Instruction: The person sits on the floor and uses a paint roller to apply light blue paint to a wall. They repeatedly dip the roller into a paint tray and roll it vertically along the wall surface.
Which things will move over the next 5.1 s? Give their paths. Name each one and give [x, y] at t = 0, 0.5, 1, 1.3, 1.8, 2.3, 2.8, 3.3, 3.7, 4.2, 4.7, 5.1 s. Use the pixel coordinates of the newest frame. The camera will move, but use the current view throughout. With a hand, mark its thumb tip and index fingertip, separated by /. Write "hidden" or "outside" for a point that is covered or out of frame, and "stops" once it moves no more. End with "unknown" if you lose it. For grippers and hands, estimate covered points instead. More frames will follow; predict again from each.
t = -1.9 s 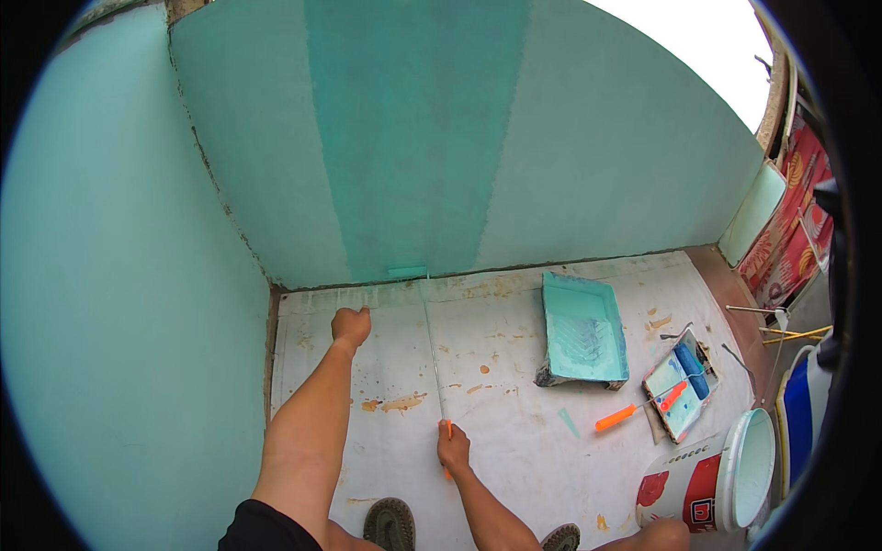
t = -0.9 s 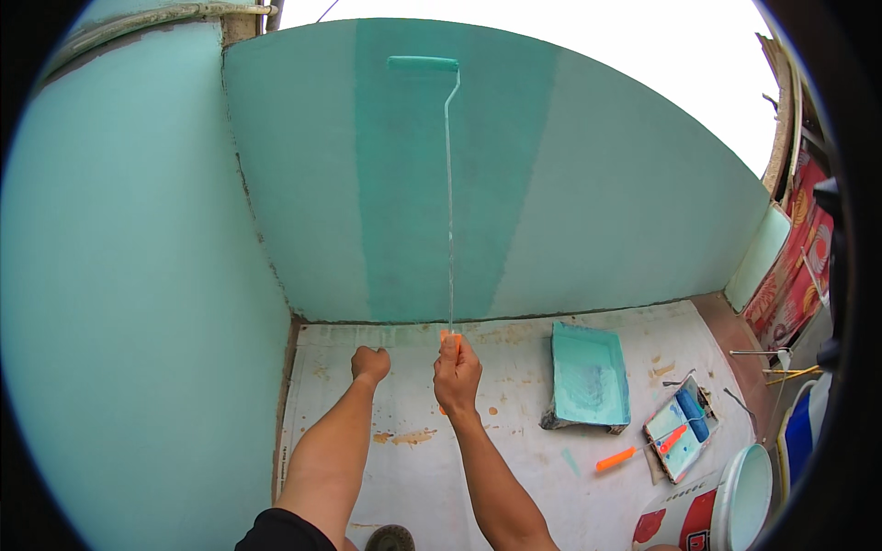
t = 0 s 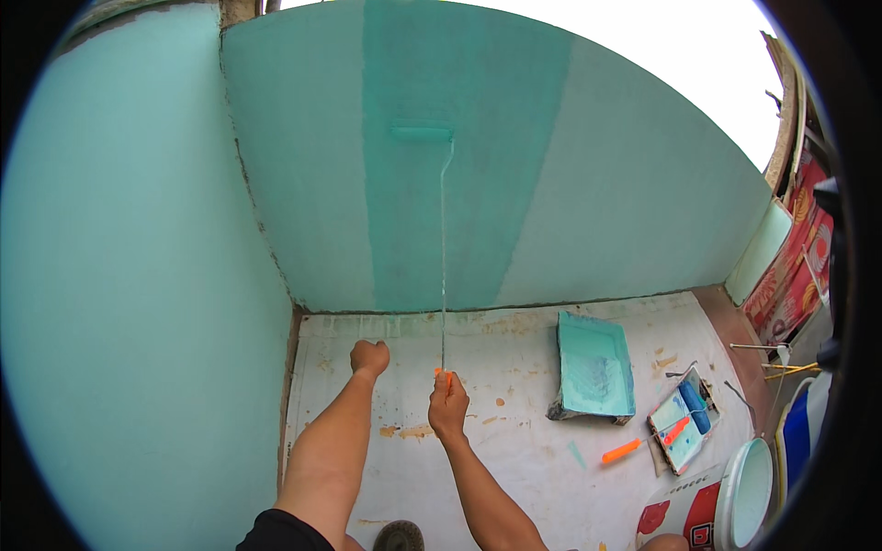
long-handled teal paint roller with orange grip: [444, 269] [437, 351] [435, 383] [434, 389] [443, 272] [434, 179] [422, 303] [419, 359] [418, 376] [441, 399] [628, 421] [626, 439]
left hand: [382, 344]/[376, 355] [375, 344]/[370, 356] [377, 342]/[372, 355] [376, 342]/[371, 354] [377, 344]/[371, 357] [373, 345]/[369, 360] [374, 348]/[369, 360] [370, 349]/[364, 361] [372, 347]/[365, 359] [379, 346]/[374, 361] [441, 358]/[428, 364] [463, 367]/[449, 371]
right hand: [441, 373]/[435, 387] [438, 434]/[436, 443] [439, 449]/[436, 460] [438, 451]/[436, 464] [441, 389]/[432, 401] [431, 291]/[422, 311] [422, 399]/[418, 409] [423, 441]/[420, 449] [423, 450]/[421, 460] [448, 474]/[442, 482] [629, 488]/[635, 491] [642, 498]/[653, 500]

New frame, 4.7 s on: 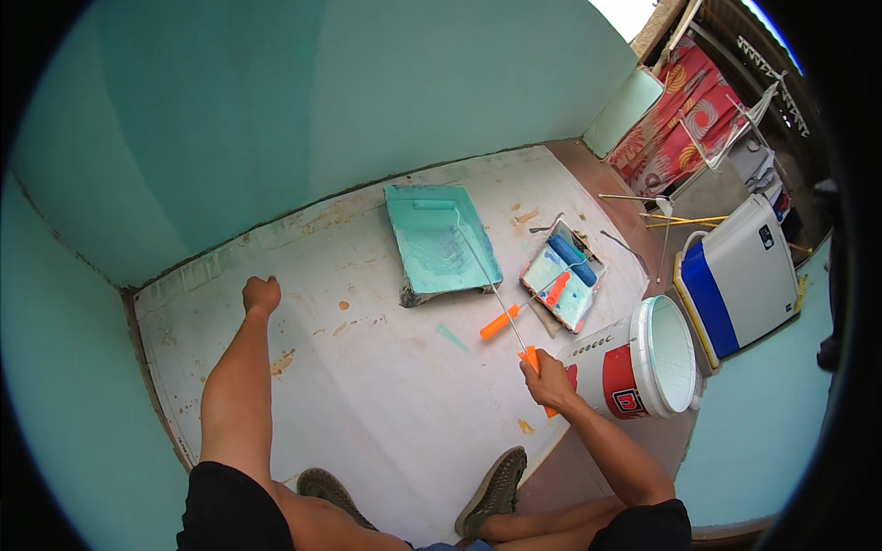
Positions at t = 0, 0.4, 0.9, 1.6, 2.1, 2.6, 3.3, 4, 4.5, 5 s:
long-handled teal paint roller with orange grip: [496, 292] [500, 313] [508, 321] [511, 284] [526, 311] [542, 307] [493, 274] [493, 267] [525, 317] [502, 289]
left hand: [272, 279]/[263, 289] [297, 280]/[286, 289] [299, 287]/[289, 296] [287, 282]/[276, 290] [279, 286]/[268, 295] [285, 283]/[272, 289] [272, 269]/[266, 284] [273, 272]/[261, 281] stops
right hand: [523, 366]/[532, 365] [542, 375]/[556, 373] [552, 381]/[568, 374] [568, 343]/[561, 331] [584, 369]/[578, 356] [622, 360]/[610, 331] [557, 341]/[554, 314] [554, 326]/[549, 300] [602, 386]/[596, 354] [568, 357]/[565, 329]

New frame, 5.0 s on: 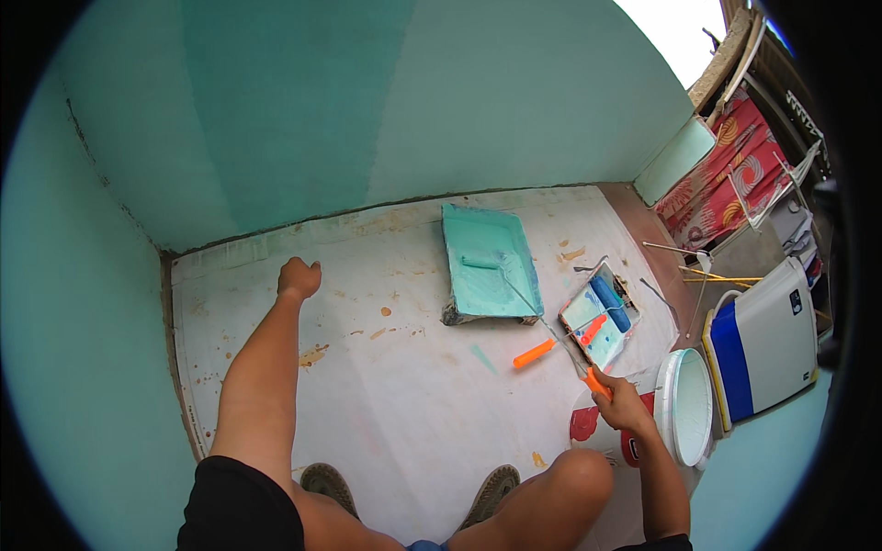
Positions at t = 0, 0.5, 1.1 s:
right hand: [596, 396]/[596, 369] [593, 405]/[594, 379] [589, 417]/[593, 388]

